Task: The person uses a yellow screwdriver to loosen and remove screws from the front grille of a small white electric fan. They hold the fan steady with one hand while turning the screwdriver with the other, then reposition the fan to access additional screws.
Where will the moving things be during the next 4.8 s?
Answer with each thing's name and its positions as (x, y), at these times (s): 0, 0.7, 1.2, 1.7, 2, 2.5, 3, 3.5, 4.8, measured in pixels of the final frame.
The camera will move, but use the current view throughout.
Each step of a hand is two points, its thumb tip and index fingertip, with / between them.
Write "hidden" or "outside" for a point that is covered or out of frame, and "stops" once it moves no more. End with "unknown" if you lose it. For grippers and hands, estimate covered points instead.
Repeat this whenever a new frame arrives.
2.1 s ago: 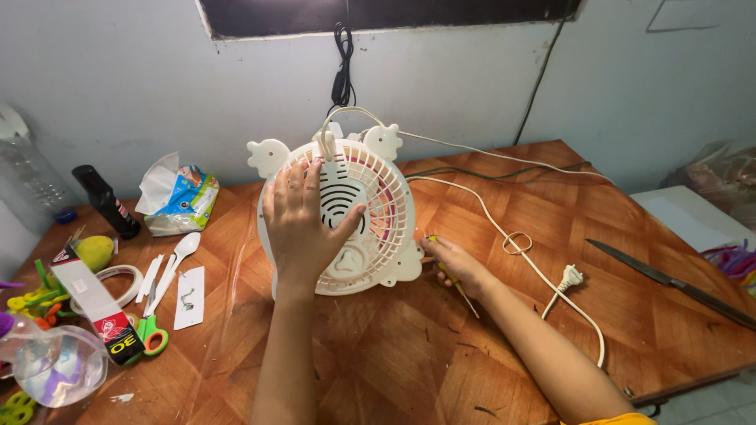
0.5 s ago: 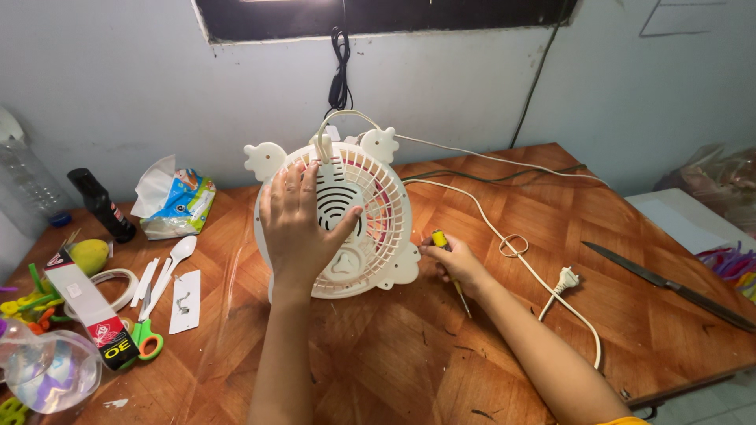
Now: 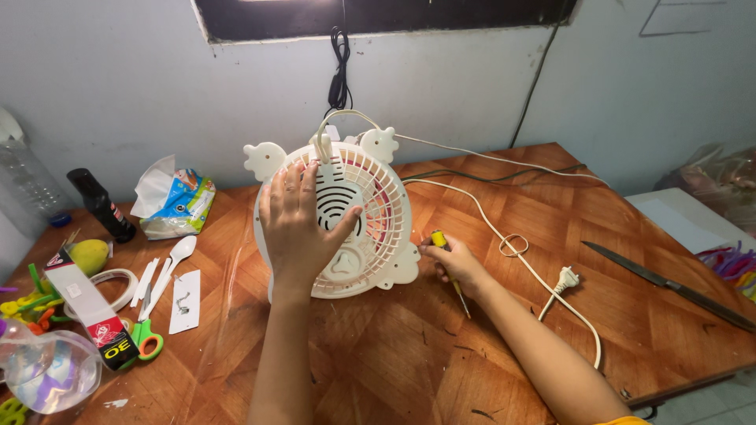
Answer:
yellow screwdriver: (451, 270) (450, 270) (449, 271) (450, 271) (463, 245) (466, 230) (458, 227) (465, 222) (448, 232)
right hand: (422, 248)/(423, 247) (422, 249)/(424, 246) (422, 249)/(422, 248) (423, 247)/(423, 246) (459, 219)/(452, 223) (481, 209)/(473, 213) (470, 210)/(471, 199) (481, 207)/(483, 193) (451, 228)/(457, 209)

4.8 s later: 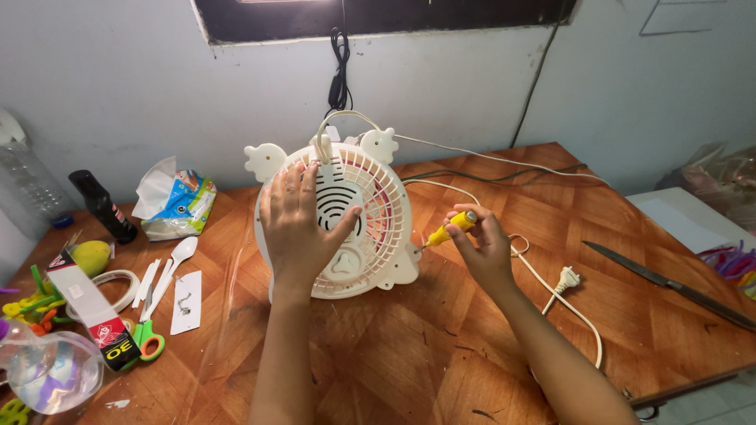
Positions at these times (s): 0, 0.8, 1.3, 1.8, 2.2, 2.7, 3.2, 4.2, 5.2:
yellow screwdriver: (448, 231) (441, 235) (439, 239) (437, 242) (441, 242) (443, 243) (440, 241) (438, 238) (483, 236)
right hand: (451, 228)/(457, 208) (444, 237)/(449, 216) (438, 244)/(444, 221) (433, 248)/(445, 223) (447, 245)/(447, 225) (435, 247)/(449, 228) (431, 247)/(448, 215) (435, 246)/(443, 224) (482, 209)/(480, 204)

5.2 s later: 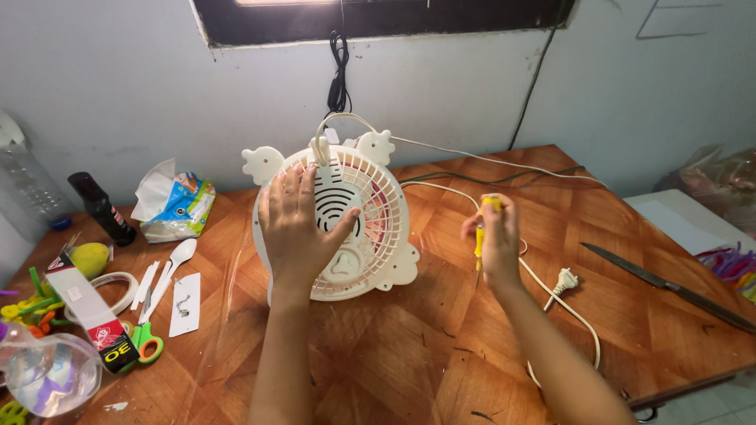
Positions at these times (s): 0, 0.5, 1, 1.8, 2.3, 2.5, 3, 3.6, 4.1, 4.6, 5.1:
small white electric fan: (334, 221) (332, 221) (333, 221) (337, 224) (337, 224) (337, 223) (337, 224) (332, 223) (336, 224) (337, 229) (345, 233)
yellow screwdriver: (482, 236) (454, 277) (449, 278) (445, 278) (446, 279) (446, 278) (447, 277) (424, 177) (419, 167) (412, 169) (423, 178)
right hand: (481, 210)/(479, 205) (430, 236)/(418, 251) (423, 242)/(420, 255) (419, 247)/(417, 258) (419, 248)/(418, 261) (419, 247)/(416, 260) (419, 248)/(416, 259) (405, 184)/(419, 177) (393, 151)/(404, 153) (386, 157)/(401, 156) (396, 163)/(406, 168)

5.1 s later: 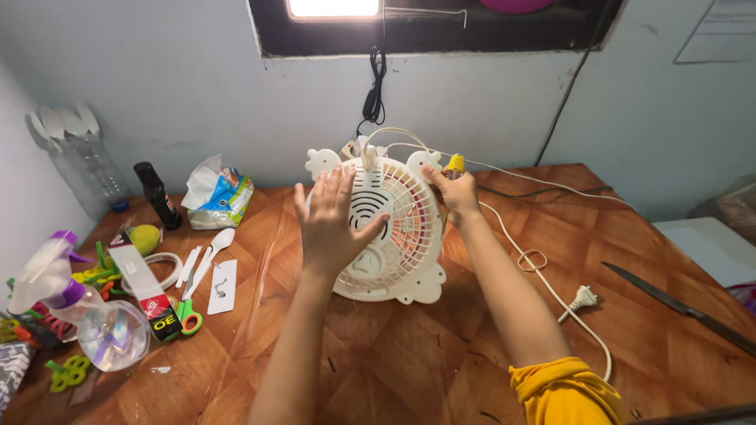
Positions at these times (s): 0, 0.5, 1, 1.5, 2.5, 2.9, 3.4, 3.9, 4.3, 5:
small white electric fan: (376, 229) (392, 239) (400, 242) (394, 241) (394, 248) (393, 250) (394, 248) (394, 247) (398, 237) (397, 228)
yellow screwdriver: (452, 184) (475, 211) (479, 240) (475, 255) (477, 282) (479, 288) (492, 299) (498, 313) (482, 320) (482, 312)
left hand: (385, 218)/(350, 172) (399, 250)/(354, 209) (395, 237)/(369, 204) (391, 222)/(376, 193) (370, 260)/(339, 242) (375, 332)/(337, 302) (365, 327)/(344, 288) (357, 323)/(342, 288) (345, 298)/(336, 269) (340, 275)/(344, 266)
right hand: (428, 169)/(437, 174) (453, 187)/(465, 191) (462, 213)/(473, 220) (462, 226)/(471, 229) (469, 256)/(469, 253) (469, 265)/(468, 262) (478, 273)/(475, 272) (483, 284)/(475, 282) (465, 290)/(463, 285) (462, 287)/(459, 282)

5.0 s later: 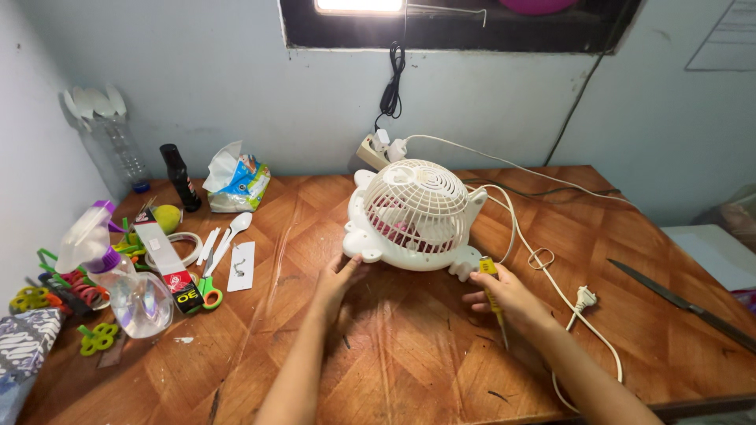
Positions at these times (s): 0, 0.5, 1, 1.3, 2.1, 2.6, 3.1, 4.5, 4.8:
yellow screwdriver: (494, 297) (481, 240) (397, 206) (397, 212) (395, 213) (397, 212) (394, 214) stops
right hand: (475, 273)/(472, 269) (466, 236)/(466, 232) (394, 195)/(398, 187) (397, 199)/(400, 192) (395, 204)/(400, 189) (395, 204)/(400, 190) (392, 206)/(396, 193) (388, 212)/(397, 177) (393, 208)/(400, 179)

